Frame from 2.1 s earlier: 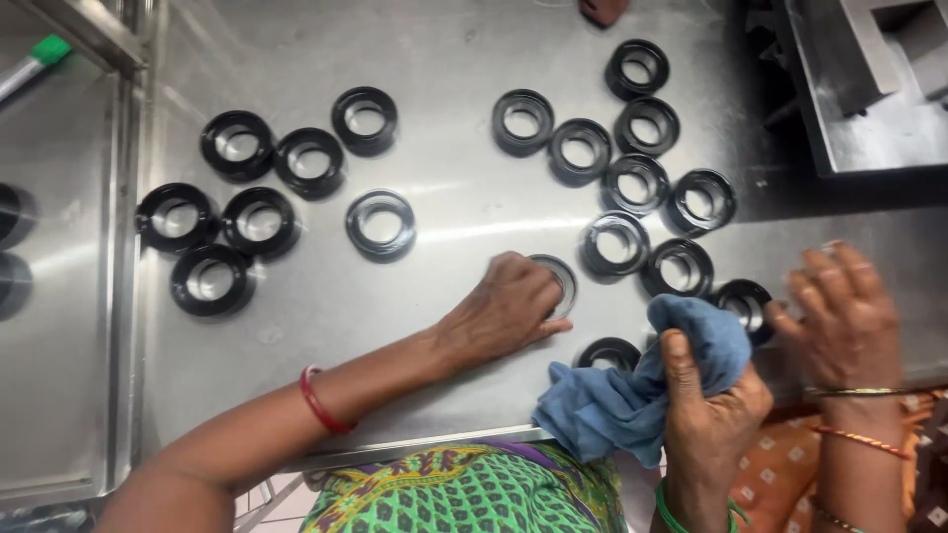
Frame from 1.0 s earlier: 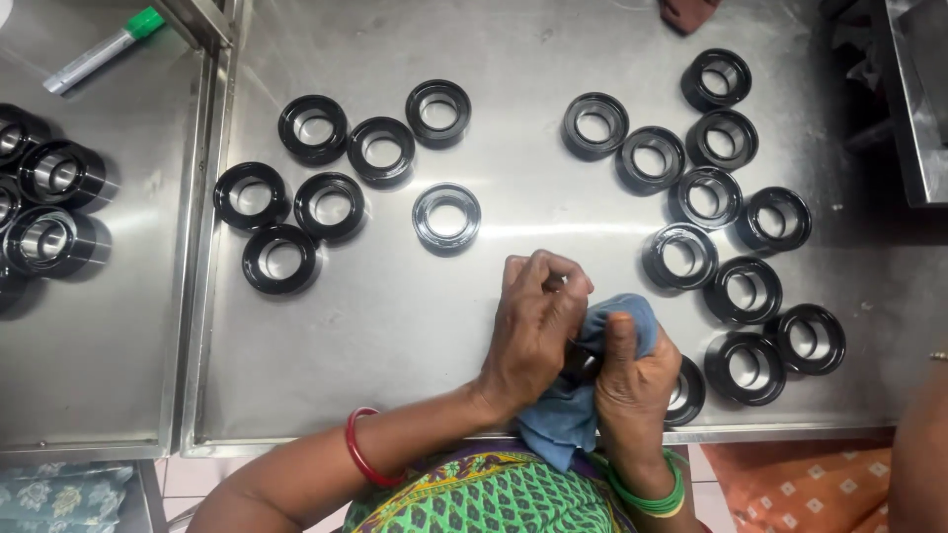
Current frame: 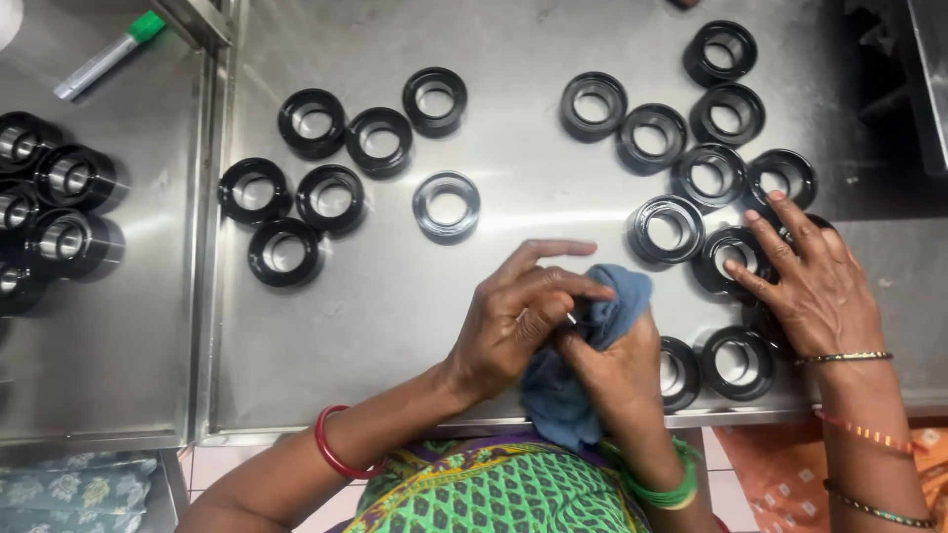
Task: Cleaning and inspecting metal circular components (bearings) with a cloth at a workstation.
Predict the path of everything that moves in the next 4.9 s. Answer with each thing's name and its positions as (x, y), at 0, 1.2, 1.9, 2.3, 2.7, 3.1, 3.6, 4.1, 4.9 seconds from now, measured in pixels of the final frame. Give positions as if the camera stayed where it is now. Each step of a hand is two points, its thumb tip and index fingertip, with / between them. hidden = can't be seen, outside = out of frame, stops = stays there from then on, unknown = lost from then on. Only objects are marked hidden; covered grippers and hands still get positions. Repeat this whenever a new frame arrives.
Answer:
blue cloth: (581, 355) (566, 351) (590, 345) (581, 386) (700, 306) (695, 322) (732, 409) (900, 441) outside
black metal bearing ring: (575, 315) (537, 312) (552, 328) (425, 294) (432, 221) stops
left hand: (562, 300)/(596, 296) (532, 256)/(560, 280) (559, 325)/(581, 297) (460, 302)/(450, 277) (597, 405)/(611, 339) (591, 337)/(593, 307) (871, 384)/(837, 351) (812, 454)/(827, 368) (785, 472)/(764, 445)
right hand: (558, 321)/(590, 287) (557, 355)/(569, 327) (545, 312)/(565, 292) (639, 324)/(621, 317) (788, 304)/(743, 252) (791, 312)/(777, 278) (844, 419)/(860, 404) outside (816, 266)/(830, 274)

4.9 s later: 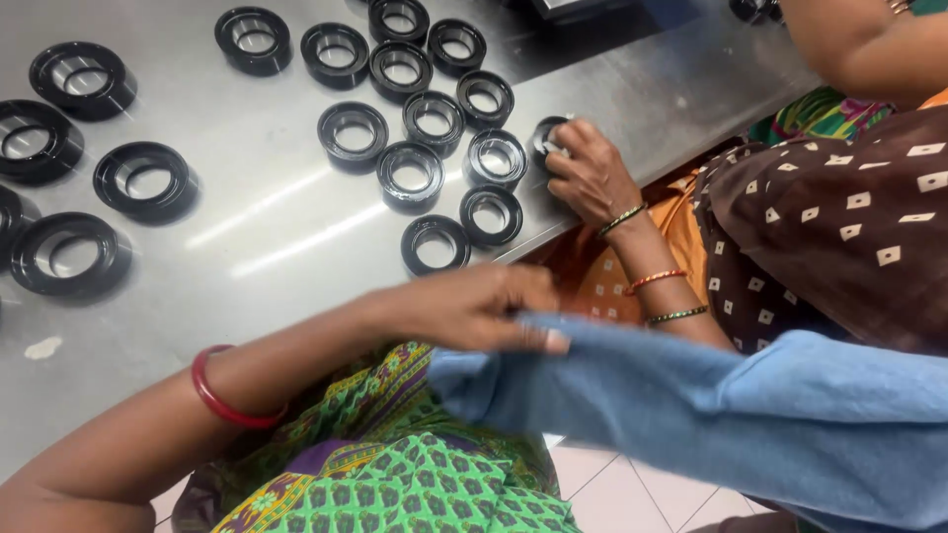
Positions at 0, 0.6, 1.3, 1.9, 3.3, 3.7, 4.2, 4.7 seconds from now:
blue cloth: (696, 407) (491, 299) (697, 358) (683, 396) (413, 331) (421, 355) (376, 340) (530, 335)
black metal bearing ring: (436, 246) (436, 246) (436, 246) (455, 273) (368, 344) (391, 321) (338, 308) (167, 324)
left hand: (551, 356)/(541, 341) (560, 122)/(571, 157) (540, 319)/(543, 301) (501, 317)/(482, 277) (332, 276)/(368, 299) (336, 251)/(374, 272) (292, 266)/(363, 265) (266, 324)/(276, 292)
right hand: (554, 180)/(565, 183) (557, 502)/(559, 365) (891, 336)/(879, 313) (587, 137)/(587, 140) (402, 290)/(394, 296) (421, 258)/(402, 284) (369, 367)/(363, 329) (545, 301)/(534, 273)

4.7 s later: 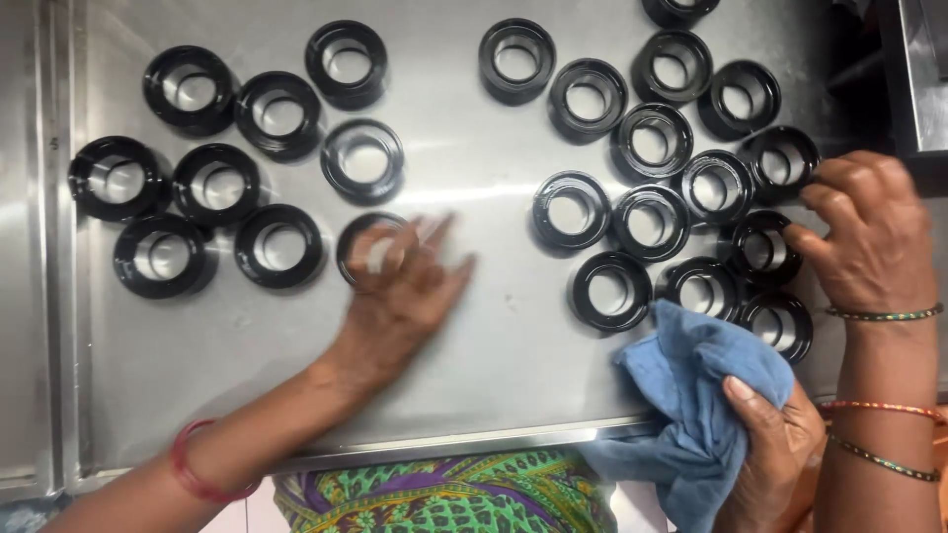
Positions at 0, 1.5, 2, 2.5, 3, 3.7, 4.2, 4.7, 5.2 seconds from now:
blue cloth: (693, 407) (549, 338) (543, 402) (595, 326) (593, 354) (596, 341) (579, 363) (654, 351) (674, 357)
black metal bearing ring: (375, 250) (448, 233) stops
black metal bearing ring: (610, 290) (537, 295) (576, 295) (582, 298) (597, 309) (598, 289) (546, 262) (621, 283) (635, 302)
left hand: (446, 282)/(469, 258) (515, 253)/(544, 263) (601, 293)/(608, 261) (609, 300)/(612, 249) (630, 296)/(630, 253) (620, 267)/(629, 238) (525, 208)/(562, 222) (610, 284)/(615, 231) (617, 291)/(625, 248)
right hand: (730, 383)/(725, 347) (534, 309)/(556, 307) (602, 287)/(571, 302) (576, 332)/(573, 299) (553, 344)/(592, 295) (548, 330)/(576, 284) (730, 272)/(632, 285) (631, 330)/(704, 299) (744, 310)/(716, 251)

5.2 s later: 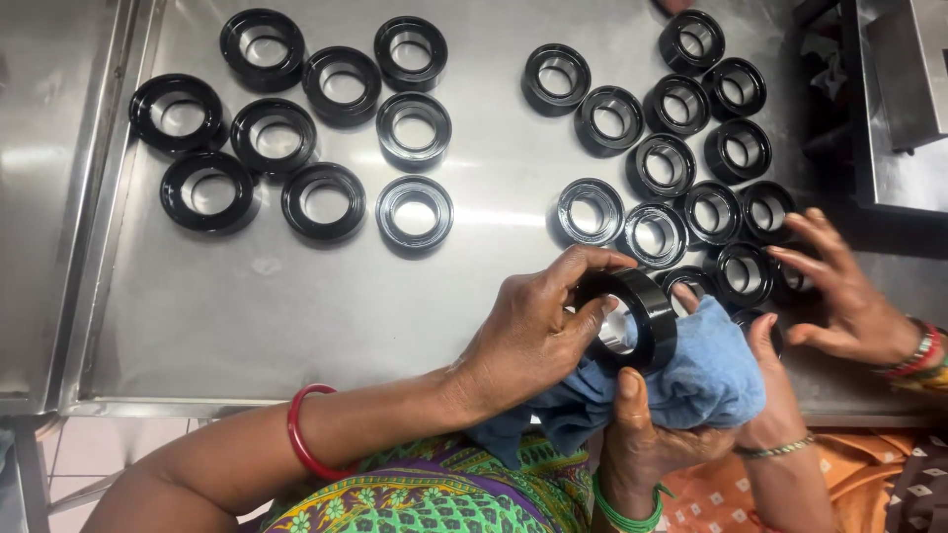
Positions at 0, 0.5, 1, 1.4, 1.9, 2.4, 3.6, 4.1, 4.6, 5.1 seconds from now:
blue cloth: (659, 378) (612, 341) (499, 351) (510, 363) (542, 334) (453, 255) (659, 266) (497, 279) (535, 299) (557, 269)
black metal bearing ring: (323, 201) (323, 201) (323, 201) (323, 201) (323, 201) (269, 226) (242, 252) stops
black metal bearing ring: (413, 213) (413, 213) (413, 213) (413, 213) (413, 213) (351, 199) (284, 195) stops
black metal bearing ring: (628, 318) (574, 334) (491, 315) (468, 285) (478, 241) (418, 233) (326, 258) stops
black metal bearing ring: (342, 84) (342, 84) (342, 84) (342, 84) (342, 84) (320, 86) (267, 142) stops
black metal bearing ring: (410, 52) (410, 52) (410, 52) (410, 52) (410, 52) (392, 61) (327, 101) stops
black metal bearing ring: (273, 136) (273, 136) (273, 136) (273, 136) (273, 136) (263, 143) (203, 177) stops
black metal bearing ring: (413, 129) (413, 129) (413, 129) (413, 129) (384, 109) (395, 117) (350, 129) stops
black metal bearing ring: (653, 234) (653, 234) (653, 234) (653, 234) (653, 234) (653, 234) (514, 183) (499, 209) (549, 266) (542, 270)
left hand: (614, 303)/(624, 263) (596, 347)/(569, 323) (499, 258)/(489, 258) (511, 316)/(499, 255) (501, 156)/(487, 84) (431, 145)/(416, 97) (531, 168)/(499, 197) (473, 167)/(500, 209) (542, 181)/(563, 210) (510, 205)/(540, 226)
right hand: (729, 334)/(705, 281) (596, 344)/(602, 315) (511, 326)/(520, 312) (588, 299)/(577, 297) (559, 285)/(577, 259) (408, 283)/(436, 199) (704, 263)/(678, 262) (527, 252)/(512, 271) (588, 221)/(564, 252) (545, 257)/(561, 282)

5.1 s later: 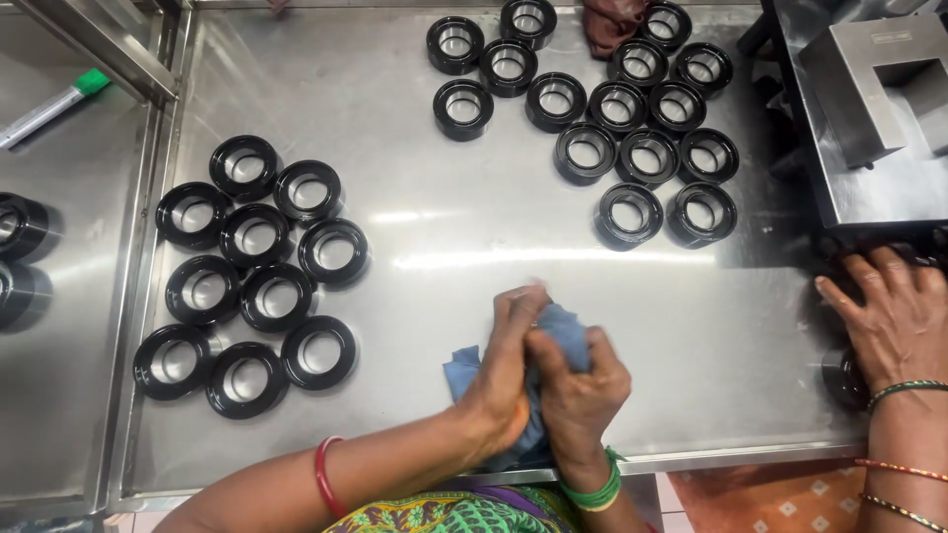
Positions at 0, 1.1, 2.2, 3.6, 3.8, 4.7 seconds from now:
blue cloth: (536, 363) (451, 397) (451, 397) hidden hidden hidden
black metal bearing ring: (246, 379) (206, 423) (254, 421) outside outside hidden
black metal bearing ring: (275, 298) (275, 298) (366, 322) outside outside outside
black metal bearing ring: (318, 352) (318, 352) (369, 391) outside outside outside
black metal bearing ring: (243, 167) (243, 167) (243, 167) (243, 167) (243, 167) (265, 199)
black metal bearing ring: (255, 235) (255, 235) (255, 235) (255, 235) (255, 235) (302, 260)
black metal bearing ring: (193, 215) (193, 215) (193, 215) (193, 215) (193, 215) (218, 280)
black metal bearing ring: (201, 290) (201, 290) (271, 335) outside stops
black metal bearing ring: (173, 361) (84, 415) (167, 397) outside stops
black metal bearing ring: (333, 252) (310, 290) (408, 300) (20, 241) outside outside
black metal bearing ring: (533, 348) (407, 351) (440, 356) (71, 327) (53, 291) outside
left hand: (498, 283)/(531, 297) (280, 393)/(245, 335) (299, 384)/(308, 357) outside outside (225, 305)/(213, 298)
right hand: (536, 332)/(558, 351) (392, 337)/(316, 334) (449, 362)/(391, 386) (71, 305)/(7, 360) (54, 298)/(5, 351) (296, 250)/(265, 210)

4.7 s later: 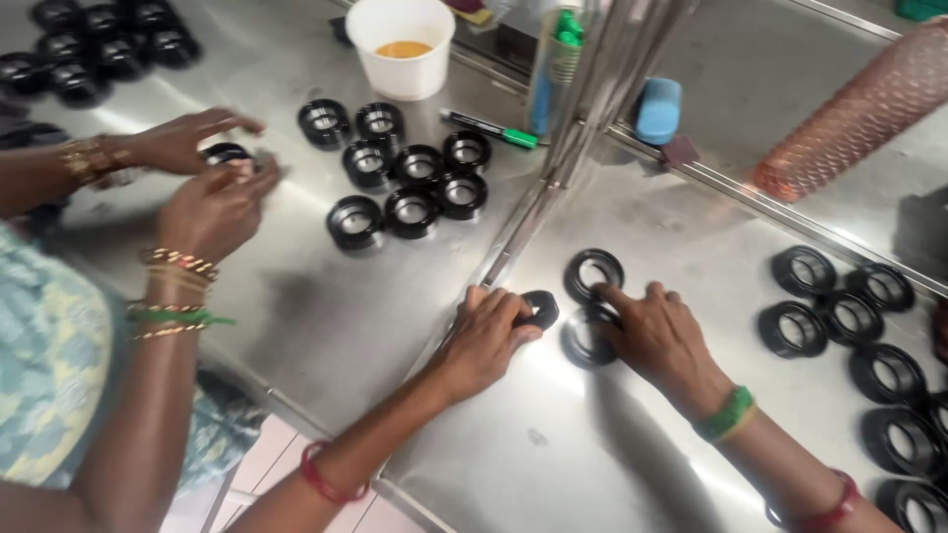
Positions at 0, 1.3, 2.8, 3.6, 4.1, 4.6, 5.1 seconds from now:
blue cloth: hidden hidden outside outside outside (829, 495) outside
black metal bearing ring: (533, 311) (311, 267) hidden hidden hidden hidden hidden
black metal bearing ring: (803, 271) (803, 271) (803, 271) (803, 271) (816, 272) (659, 317) (635, 342)
black metal bearing ring: (880, 287) (880, 287) (880, 287) (880, 287) (892, 310) (753, 316) (748, 325)
black metal bearing ring: (792, 329) (792, 329) (792, 329) (792, 329) (790, 350) (667, 397) (622, 418)
black metal bearing ring: (849, 315) (849, 315) (849, 315) (868, 306) (825, 329) (709, 359) (708, 358)
black metal bearing ring: (887, 372) (887, 372) (887, 372) (887, 372) outside (825, 385) (790, 377)
black metal bearing ring: outside outside outside outside outside (814, 476) (714, 421)
black metal bearing ring: outside outside outside outside outside (836, 448) (793, 438)
black metal bearing ring: hidden hidden hidden outside outside (680, 474) (671, 479)
left hand: (537, 335)/(524, 321) (346, 288)/(320, 287) outside (937, 426)/outside (883, 387)/(898, 345) (765, 375)/(768, 333) (625, 466)/(620, 433)
right hand: (601, 329)/(597, 286) (409, 299)/(392, 264) outside outside outside (731, 441)/(743, 426) outside/(887, 520)

